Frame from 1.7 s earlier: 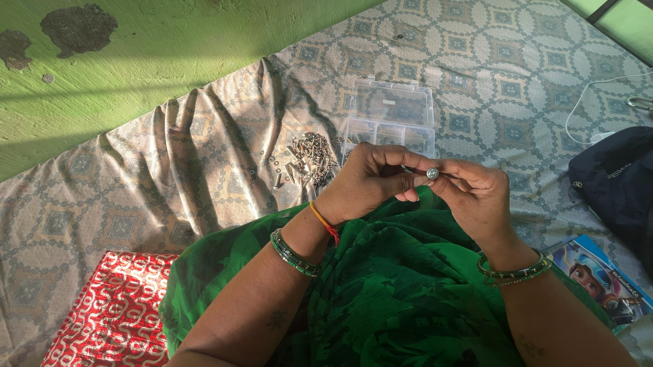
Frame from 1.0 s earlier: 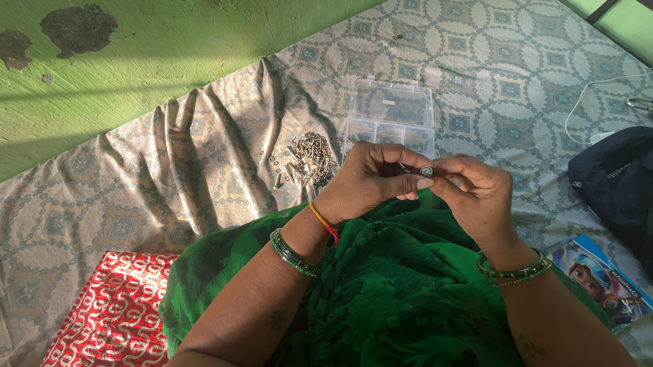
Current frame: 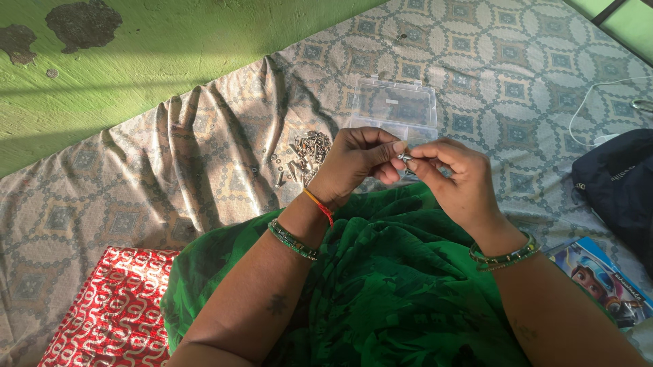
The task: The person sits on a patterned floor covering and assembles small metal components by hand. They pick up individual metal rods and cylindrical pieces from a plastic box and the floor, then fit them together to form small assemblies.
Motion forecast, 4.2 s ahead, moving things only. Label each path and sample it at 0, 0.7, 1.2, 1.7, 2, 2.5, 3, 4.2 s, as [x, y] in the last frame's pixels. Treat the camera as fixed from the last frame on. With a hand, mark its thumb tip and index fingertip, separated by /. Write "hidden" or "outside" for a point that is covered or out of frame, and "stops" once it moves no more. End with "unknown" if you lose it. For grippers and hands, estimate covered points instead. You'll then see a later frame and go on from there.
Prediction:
metal bolt: [407, 158] [381, 144] [371, 151] hidden hidden hidden hidden hidden
metal bolt: hidden hidden hidden hidden hidden hidden [340, 141] [429, 196]
left hand: [398, 145]/[403, 151] [324, 113]/[325, 115] [300, 140]/[300, 141] [294, 153]/[294, 150] [294, 157]/[295, 155] [298, 153]/[295, 150] [329, 137]/[327, 137] [424, 206]/[430, 202]
right hand: [413, 162]/[414, 153] [380, 147]/[382, 142] [375, 153]/[378, 148] [375, 153]/[378, 147] [374, 151]/[379, 147] [374, 154]/[376, 151] [391, 137]/[391, 131] [435, 191]/[434, 180]

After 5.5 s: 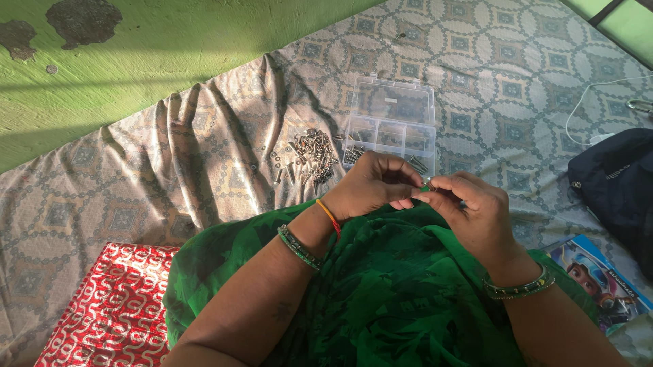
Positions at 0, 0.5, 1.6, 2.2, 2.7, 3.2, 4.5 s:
left hand: [414, 191]/[419, 185] [417, 184]/[421, 173] [428, 195]/[439, 180] [427, 197]/[438, 182] [427, 193]/[433, 184] [424, 179]/[432, 183] [418, 178]/[426, 172]
right hand: [424, 197]/[430, 182] [434, 191]/[435, 173] [436, 191]/[435, 175] [433, 192]/[433, 177] [431, 193]/[435, 184] [431, 193]/[432, 184] [443, 189]/[443, 175]

